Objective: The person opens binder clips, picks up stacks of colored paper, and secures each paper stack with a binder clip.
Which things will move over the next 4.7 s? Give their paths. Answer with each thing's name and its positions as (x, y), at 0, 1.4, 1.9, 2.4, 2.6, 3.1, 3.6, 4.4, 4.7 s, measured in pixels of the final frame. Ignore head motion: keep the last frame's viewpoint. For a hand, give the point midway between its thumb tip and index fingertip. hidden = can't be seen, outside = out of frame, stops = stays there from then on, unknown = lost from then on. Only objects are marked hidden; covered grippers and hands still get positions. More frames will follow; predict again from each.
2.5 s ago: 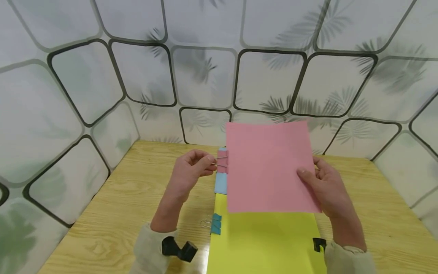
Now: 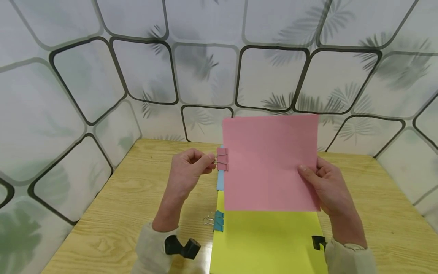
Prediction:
pink paper stack: (271, 164) (263, 163) stops
right hand: (297, 160) (293, 165) stops

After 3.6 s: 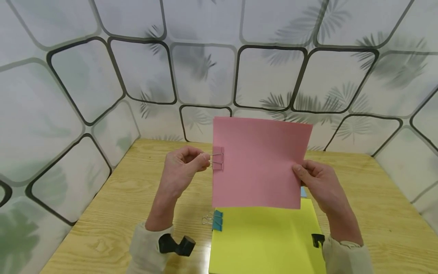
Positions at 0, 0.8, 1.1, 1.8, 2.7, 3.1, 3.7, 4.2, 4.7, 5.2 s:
pink paper stack: (260, 163) (260, 163) (260, 164) (261, 164) (257, 165) (269, 163) (289, 164) (310, 172) (328, 180) hidden
pink binder clip: (218, 158) (218, 159) (217, 159) (219, 161) (217, 162) (229, 158) (250, 161) (272, 168) (296, 177) hidden
left hand: (207, 156) (207, 157) (207, 157) (209, 158) (207, 160) (218, 156) (238, 160) (262, 168) (288, 178) unknown
right hand: (291, 166) (291, 166) (290, 166) (294, 167) (292, 165) (306, 164) (327, 165) (346, 171) (363, 181) unknown

